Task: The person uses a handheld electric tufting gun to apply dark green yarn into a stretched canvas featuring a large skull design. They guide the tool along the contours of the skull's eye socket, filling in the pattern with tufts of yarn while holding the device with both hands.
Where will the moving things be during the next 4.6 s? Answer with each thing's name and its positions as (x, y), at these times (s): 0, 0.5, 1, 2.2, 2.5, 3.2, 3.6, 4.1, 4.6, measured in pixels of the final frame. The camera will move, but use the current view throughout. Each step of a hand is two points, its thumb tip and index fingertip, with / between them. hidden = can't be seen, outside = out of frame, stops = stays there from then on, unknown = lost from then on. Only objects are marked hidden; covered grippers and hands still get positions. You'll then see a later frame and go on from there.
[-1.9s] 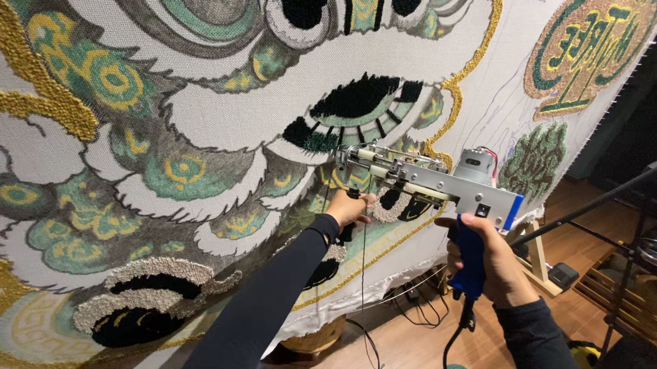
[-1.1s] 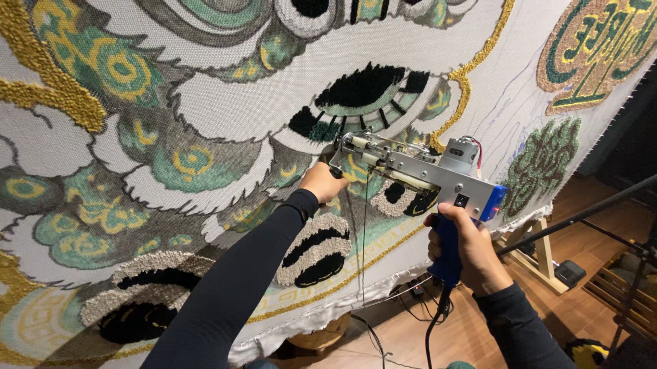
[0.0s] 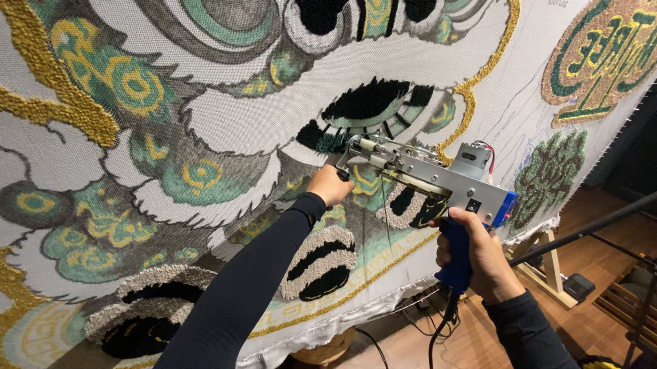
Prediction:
silver and blue tufting gun: (439, 181) (435, 183) (447, 179) (492, 212) (482, 163) (405, 117) (403, 139) (388, 164) (421, 180)
dark green yarn strand: (387, 225) (387, 225) (387, 225) (387, 225) (387, 225) (419, 253) outside (534, 163) (423, 280)
left hand: (352, 184)/(339, 189) (350, 181)/(339, 186) (375, 183)/(361, 189) (407, 218)/(411, 221) (407, 190)/(415, 190) (335, 171)/(346, 172) (336, 194)/(346, 194) (323, 210)/(336, 209) (355, 212)/(364, 212)
right hand: (454, 213)/(434, 228) (445, 214)/(436, 227) (462, 215)/(450, 228) (559, 246)/(505, 240) (514, 222)/(472, 198) (546, 296)/(555, 309) (654, 74)/(641, 83) (534, 109)/(528, 104) (499, 205)/(460, 219)

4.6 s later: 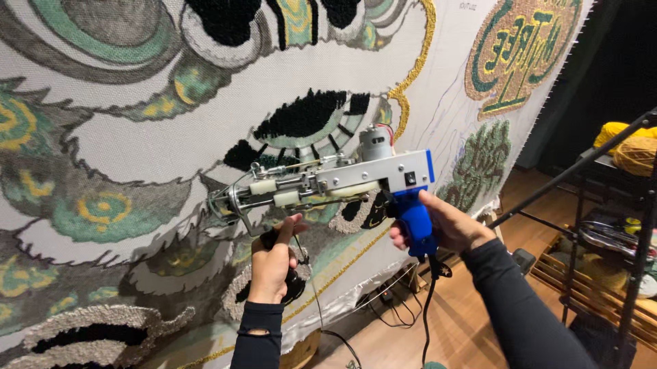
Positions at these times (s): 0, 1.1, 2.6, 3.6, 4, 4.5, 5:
silver and blue tufting gun: (351, 178) (427, 200) (410, 201) (386, 198) (374, 199) (372, 193) (371, 193)
left hand: (288, 218)/(301, 217) (350, 217)/(348, 215) (338, 214)/(327, 212) (310, 209)/(298, 220) (286, 202)/(273, 207) (278, 196)/(263, 194) (278, 194)/(262, 191)
right hand: (424, 195)/(394, 213) (467, 224)/(449, 239) (440, 229)/(430, 249) (402, 228)/(398, 240) (380, 237)/(375, 244) (381, 227)/(375, 241) (380, 227)/(370, 240)

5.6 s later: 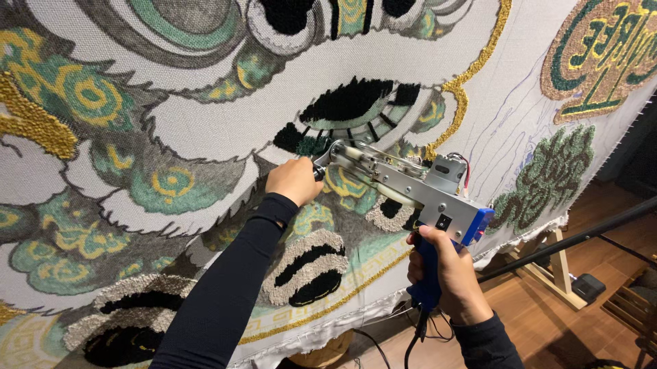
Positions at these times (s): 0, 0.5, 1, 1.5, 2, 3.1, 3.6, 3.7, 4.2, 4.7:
silver and blue tufting gun: (417, 194) (420, 193) (423, 192) (429, 193) (466, 195) (470, 211) (461, 209) (461, 209) (478, 215) (465, 213)
left hand: (318, 182)/(304, 178) (321, 181)/(306, 179) (321, 183)/(306, 179) (333, 183)/(321, 185) (386, 202)/(387, 194) (388, 217)/(388, 221) (382, 217)/(382, 223) (384, 218)/(381, 226) (343, 168)/(331, 163) (332, 163)/(323, 161)
right hand: (424, 228)/(412, 243) (426, 228)/(412, 239) (429, 227)/(415, 241) (437, 230)/(427, 238) (501, 235)/(481, 249) (508, 253)/(470, 255) (495, 247)/(455, 251) (498, 249)/(456, 253) (520, 261)/(484, 264) (497, 256)/(462, 255)

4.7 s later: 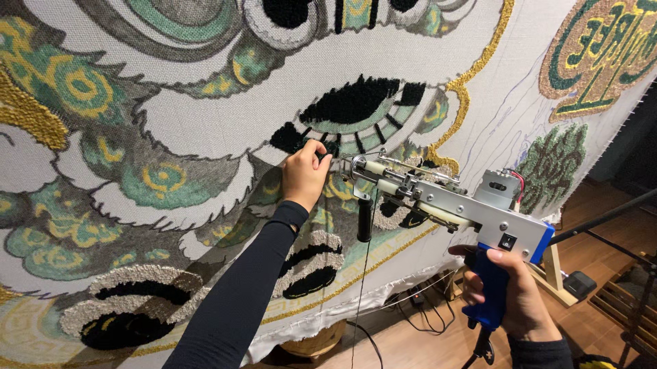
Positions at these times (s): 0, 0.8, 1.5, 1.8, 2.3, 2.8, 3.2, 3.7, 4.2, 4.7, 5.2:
silver and blue tufting gun: (462, 210) (455, 208) (449, 205) (437, 203) (419, 198) (409, 196) (409, 195) (411, 192) (412, 189) (411, 187) (416, 187)
left hand: (329, 157)/(321, 155) (327, 157)/(321, 155) (325, 159)/(321, 159) (343, 191)/(334, 194) (340, 207)/(333, 208) (311, 194)/(303, 192) (311, 189)/(305, 188) (313, 188)/(305, 189) (314, 187)/(305, 187) (313, 183)/(306, 184) (316, 184)/(309, 183)
right hand: (492, 253)/(457, 251) (486, 251)/(450, 249) (475, 245)/(443, 246) (459, 241)/(446, 257) (428, 236)/(421, 244) (413, 233)/(400, 248) (415, 232)/(398, 244) (416, 227)/(403, 240) (417, 225)/(406, 238) (416, 226)/(406, 237) (422, 225)/(407, 232)

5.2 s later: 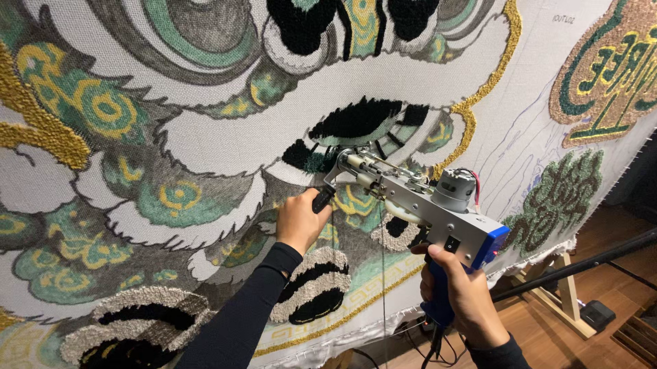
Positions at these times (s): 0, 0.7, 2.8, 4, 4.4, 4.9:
silver and blue tufting gun: (427, 211) (483, 228) (390, 206) (343, 264) (351, 259) (371, 233)
dark green yarn strand: (384, 282) (384, 282) (528, 157) (393, 308) stops
left hand: (327, 206)/(320, 204) (398, 227)/(403, 227) (304, 224)/(313, 223) (270, 269)/(276, 273) (281, 266)/(286, 265) (301, 250)/(302, 240)
right hand: (434, 250)/(419, 256) (520, 277)/(478, 271) (634, 0)/outside (325, 208)/(335, 167) (328, 210)/(334, 170) (435, 230)/(400, 229)

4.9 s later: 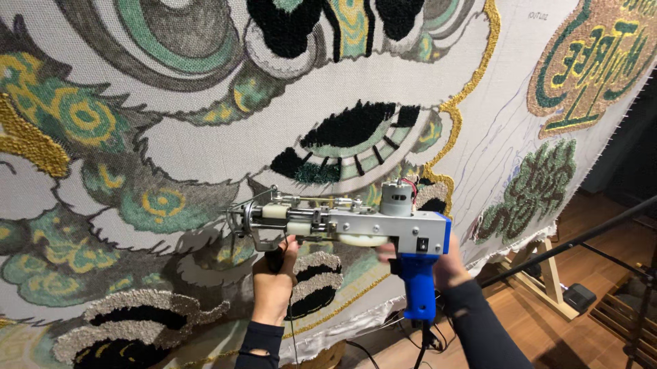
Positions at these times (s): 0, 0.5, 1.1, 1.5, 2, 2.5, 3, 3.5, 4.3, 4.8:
silver and blue tufting gun: (364, 227) (442, 229) (472, 240) (471, 242) (483, 242) (477, 250) (467, 246) (468, 244) (455, 230) (452, 226)
left hand: (294, 246)/(295, 236) (356, 231)/(355, 224) (377, 246)/(377, 239) (379, 248)/(384, 247) (364, 210)/(361, 201) (340, 175)/(337, 164) (339, 165)/(333, 165) (375, 236)/(366, 221) (380, 229)/(377, 230) (375, 228)/(371, 232)
right hand: (428, 222)/(393, 223) (469, 260)/(447, 275) (501, 275)/(486, 284) (500, 278)/(486, 288) (504, 280)/(486, 286) (500, 288)/(487, 291) (490, 284)/(484, 284) (493, 281)/(483, 282) (482, 262)/(473, 270) (476, 259)/(468, 269)

